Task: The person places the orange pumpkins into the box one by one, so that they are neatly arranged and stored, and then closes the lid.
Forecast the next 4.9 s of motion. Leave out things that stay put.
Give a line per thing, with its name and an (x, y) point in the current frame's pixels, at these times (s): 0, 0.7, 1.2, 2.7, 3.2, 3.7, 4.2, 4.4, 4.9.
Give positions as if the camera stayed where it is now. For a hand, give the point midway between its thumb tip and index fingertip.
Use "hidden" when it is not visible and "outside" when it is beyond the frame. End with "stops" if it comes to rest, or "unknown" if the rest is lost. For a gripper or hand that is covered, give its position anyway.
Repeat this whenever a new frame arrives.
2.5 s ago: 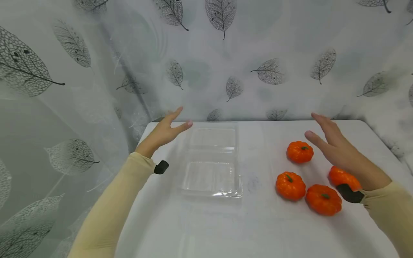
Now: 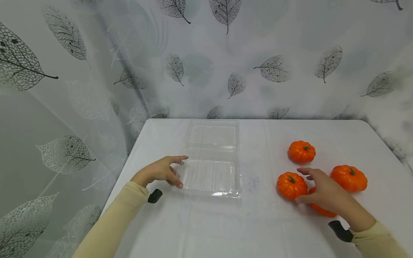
small orange pumpkin: (292, 186) (289, 185) (281, 183) (230, 163) (213, 157) (204, 158) (198, 160) (198, 161) (198, 164)
right hand: (298, 185) (292, 187) (282, 183) (236, 159) (219, 149) (210, 153) (203, 155) (202, 157) (201, 160)

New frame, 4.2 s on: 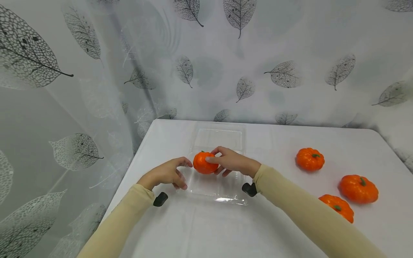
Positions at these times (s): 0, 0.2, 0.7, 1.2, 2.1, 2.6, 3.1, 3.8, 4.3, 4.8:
right hand: (210, 159) (209, 160) (208, 163) (209, 162) (211, 161) (215, 159) (224, 160) (269, 156) (311, 159) (337, 175)

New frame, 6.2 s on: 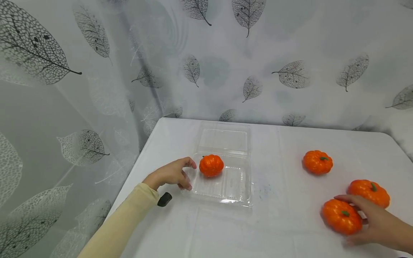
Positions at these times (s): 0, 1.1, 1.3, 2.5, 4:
small orange pumpkin: (342, 216) (300, 205) (289, 201) (247, 163) (232, 165)
right hand: (341, 216) (304, 200) (295, 197) (259, 160) (240, 159)

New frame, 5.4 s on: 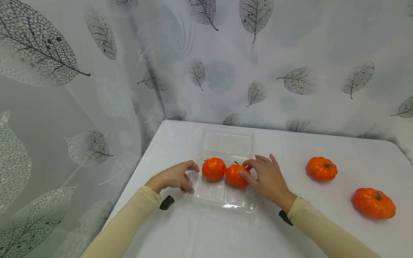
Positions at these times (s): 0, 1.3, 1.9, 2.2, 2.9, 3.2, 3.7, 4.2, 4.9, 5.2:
small orange pumpkin: (321, 168) (321, 168) (321, 168) (321, 168) (321, 168) (321, 168) (321, 168) (321, 169) (301, 165) (285, 164)
right hand: (244, 171) (244, 172) (266, 157) (294, 140) (333, 140) (334, 149) (328, 165) (325, 170) (303, 164) (290, 163)

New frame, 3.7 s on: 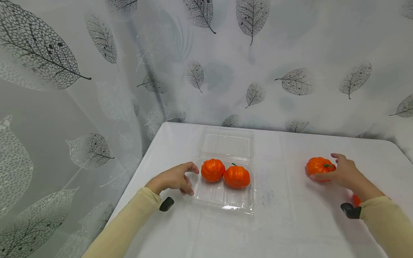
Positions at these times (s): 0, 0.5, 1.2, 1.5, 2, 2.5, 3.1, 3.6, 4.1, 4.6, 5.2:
small orange pumpkin: (321, 168) (319, 168) (299, 165) (283, 164) (257, 174) (242, 177) (224, 184) (216, 190) (211, 191) (209, 191) (208, 192)
right hand: (327, 165) (325, 170) (302, 164) (290, 163) (264, 171) (251, 171) (233, 180) (222, 187) (217, 189) stops

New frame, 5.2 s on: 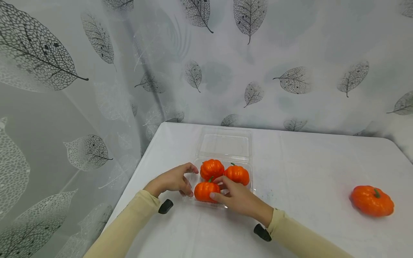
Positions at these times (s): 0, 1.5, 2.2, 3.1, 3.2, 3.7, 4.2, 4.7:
small orange pumpkin: (372, 201) (372, 201) (372, 201) (372, 201) (372, 201) (372, 201) (370, 198) (363, 194)
right hand: (214, 190) (275, 178) (324, 171) (372, 184) (375, 187) (375, 197) (374, 201) (365, 194)

